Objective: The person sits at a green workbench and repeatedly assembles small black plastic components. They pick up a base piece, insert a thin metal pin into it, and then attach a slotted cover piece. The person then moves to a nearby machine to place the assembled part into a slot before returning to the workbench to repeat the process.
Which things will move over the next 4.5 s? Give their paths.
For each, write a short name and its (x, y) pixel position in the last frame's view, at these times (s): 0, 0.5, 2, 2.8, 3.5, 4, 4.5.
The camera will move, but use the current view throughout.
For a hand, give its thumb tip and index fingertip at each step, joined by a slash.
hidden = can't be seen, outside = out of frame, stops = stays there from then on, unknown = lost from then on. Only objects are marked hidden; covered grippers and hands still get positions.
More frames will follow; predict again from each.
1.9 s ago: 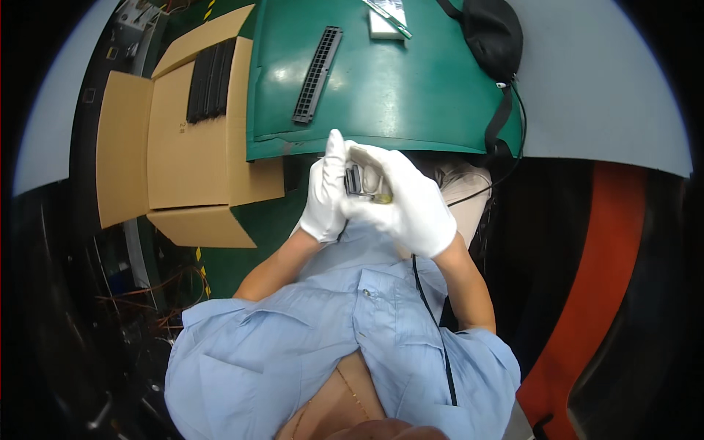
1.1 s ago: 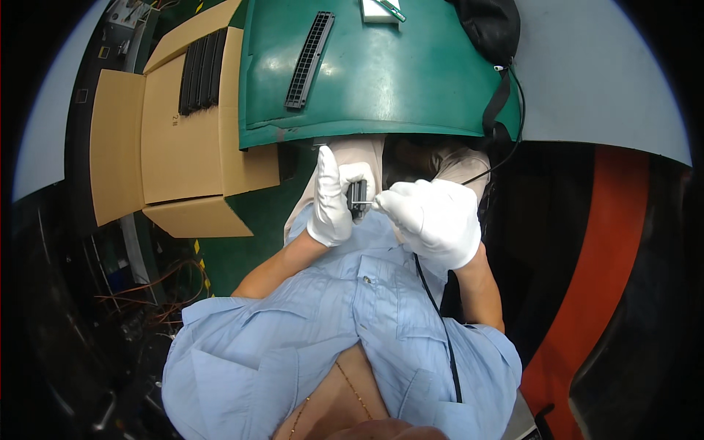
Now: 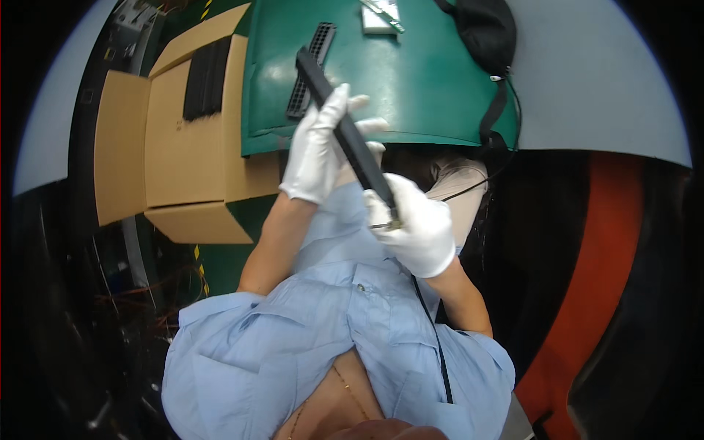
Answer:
black slotted plastic grille: (348, 132) (346, 150) (351, 200) (360, 200) (363, 211) (288, 174) (298, 163)
thin metal scraper with yellowish handle: (387, 225) (358, 191) (413, 116) (374, 195) (381, 192) (401, 83) (401, 66)
left hand: (341, 90)/(348, 89) (354, 105)/(373, 120) (332, 180)/(354, 195) (332, 154)/(360, 206) (332, 163)/(374, 212) (222, 110)/(233, 153) (250, 90)/(249, 128)
right hand: (365, 199)/(379, 177) (373, 200)/(367, 190) (407, 123)/(409, 111) (394, 206)/(381, 193) (400, 202)/(387, 191) (375, 80)/(377, 76) (320, 201)/(314, 198)

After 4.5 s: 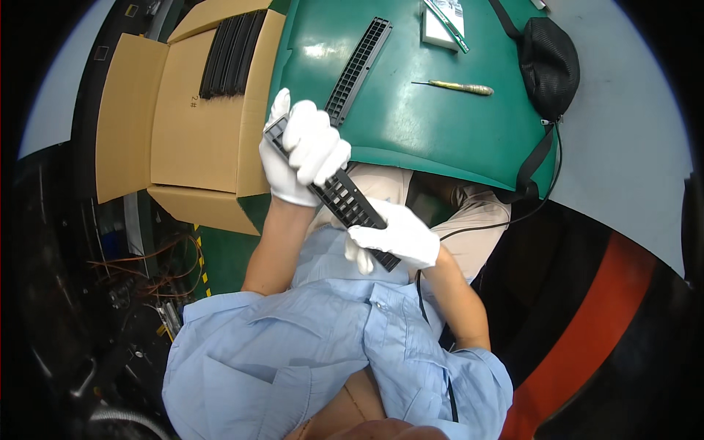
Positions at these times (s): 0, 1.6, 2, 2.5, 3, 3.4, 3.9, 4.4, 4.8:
black slotted plastic grille: (333, 191) (384, 179) (369, 199) (370, 199) (371, 204) (369, 207) stops
black slotted plastic grille: (357, 71) (393, 172) (374, 192) (371, 193) stops
left hand: (286, 93)/(281, 143) (358, 135)/(385, 120) (342, 120)/(354, 107) (324, 135)/(328, 111) (312, 139)/(309, 124) (297, 140)/(303, 135) (271, 136)/(301, 140) (274, 134)/(303, 139) (276, 136)/(308, 124)
right hand: (351, 235)/(342, 225) (404, 202)/(389, 192) (393, 222)/(375, 210) (454, 190)/(387, 194) (393, 252)/(411, 201) (401, 248)/(411, 203) (405, 246)/(416, 200) (407, 242)/(417, 199) (410, 246)/(419, 204)

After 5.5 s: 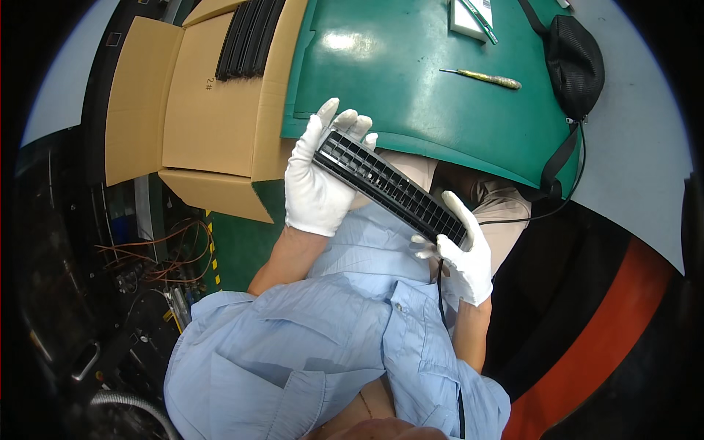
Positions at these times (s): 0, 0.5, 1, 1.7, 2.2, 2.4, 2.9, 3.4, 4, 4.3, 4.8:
black slotted plastic grille: (387, 195) (390, 197) (385, 205) (382, 210) (384, 211) (384, 212) (382, 210) (389, 213) (417, 225) (426, 225) (427, 227)
black slotted plastic grille: (393, 184) (395, 186) (394, 195) (393, 202) (394, 202) (396, 203) (393, 201) (400, 208) (433, 224) (442, 225) (443, 227)
left hand: (306, 120)/(333, 102) (318, 134)/(338, 103) (301, 122)/(337, 117) (299, 120)/(341, 127) (318, 117)/(350, 125) (318, 116)/(348, 127) (323, 115)/(344, 133) (356, 113)/(366, 144) (389, 114)/(443, 137) (414, 131)/(452, 132) (417, 131)/(455, 136)
right hand: (437, 238)/(446, 196) (434, 248)/(448, 204) (424, 266)/(448, 225) (423, 268)/(446, 240) (425, 265)/(442, 247) (426, 265)/(439, 251) (424, 265)/(436, 246) (394, 276)/(423, 224) (396, 258)/(419, 216) (403, 257)/(422, 224) (402, 259)/(423, 219)

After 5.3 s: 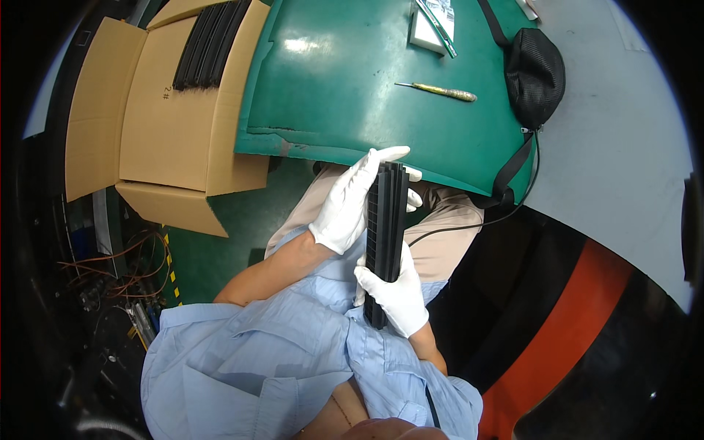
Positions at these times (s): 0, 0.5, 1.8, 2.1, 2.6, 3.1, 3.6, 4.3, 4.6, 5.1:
black slotted plastic grille: (378, 241) (380, 232) (367, 226) (350, 208) (344, 206) (344, 207) (347, 200) (171, 68) (171, 54) (190, 51)
black slotted plastic grille: (394, 241) (393, 233) (383, 222) (363, 201) (357, 199) (354, 200) (342, 205) (175, 65) (176, 53) (194, 50)
left hand: (370, 151)/(405, 150) (403, 189)/(393, 152) (379, 186)/(382, 151) (334, 145)/(341, 119) (324, 135)/(333, 117) (321, 130)/(327, 133) (309, 155)/(326, 117) (192, 55)/(174, 57) (181, 50)/(169, 45) (198, 30)/(188, 34)
right hand: (357, 273)/(375, 232) (359, 262)/(391, 218) (358, 289)/(398, 225) (366, 275)/(410, 216) (369, 275)/(405, 220) (369, 277)/(397, 229) (370, 274)/(401, 227) (364, 231)/(397, 175) (529, 365)/(545, 367) outside

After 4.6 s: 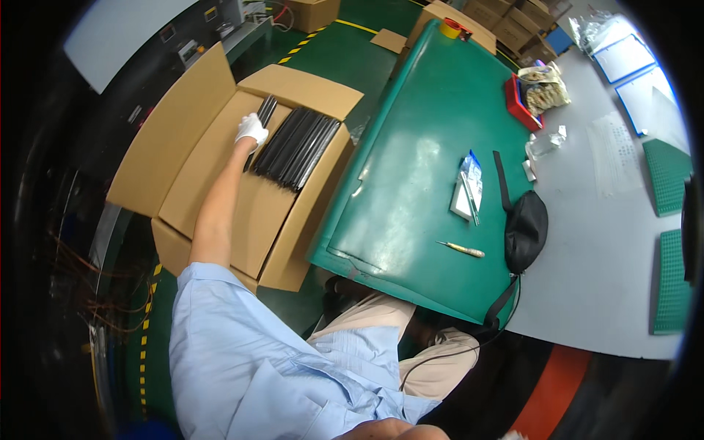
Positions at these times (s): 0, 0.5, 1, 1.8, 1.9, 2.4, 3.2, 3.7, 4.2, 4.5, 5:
black slotted plastic grille: (256, 131) (275, 139) (316, 162) stops
black slotted plastic grille: (262, 133) (280, 141) (316, 163) stops
orange sliding machine door with window: (594, 405) (594, 405) hidden (641, 351) (647, 328) (661, 252) (638, 266) (607, 308) (648, 277) (632, 245) (622, 258)
black slotted plastic grille: hidden hidden hidden hidden hidden hidden hidden hidden hidden (624, 419) (611, 434)
left hand: (263, 131)/(253, 118) (285, 122)/(271, 117) (339, 108)/(322, 97) (604, 429)/(605, 419) (609, 420)/(608, 411) (611, 389)/(614, 386) (613, 377)/(610, 382) (617, 385)/(612, 384) (611, 384)/(609, 386) (602, 378)/(602, 375) (604, 378)/(602, 373)

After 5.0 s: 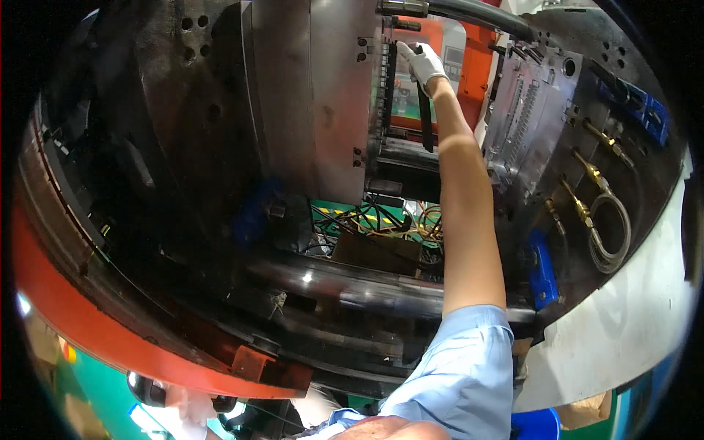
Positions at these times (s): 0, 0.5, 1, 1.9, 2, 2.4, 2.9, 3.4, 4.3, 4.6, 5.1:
orange sliding machine door with window: (99, 346) (102, 365) (209, 196) (442, 233) (443, 230) (430, 213) stops
black slotted plastic grille: (389, 88) (418, 87) outside hidden hidden hidden outside outside outside stops
black slotted plastic grille: (425, 101) (450, 101) (595, 375) hidden hidden outside outside outside stops
green utility knife: (153, 431) (153, 431) (153, 431) (153, 431) (153, 431) (153, 431) (153, 431) (153, 431) (155, 405) hidden hidden
white and blue plastic packet: (145, 420) (145, 420) (145, 420) (145, 420) (145, 420) (145, 420) (145, 420) (145, 420) (145, 420) (151, 425) (145, 439)
left hand: (181, 372)/(179, 376) (173, 376)/(177, 374) (256, 433)/(278, 417) outside/(568, 431) (577, 439)/(566, 432) outside outside outside outside outside outside
right hand: (397, 45)/(406, 52) (423, 43)/(424, 51) (672, 275)/(651, 241) unknown

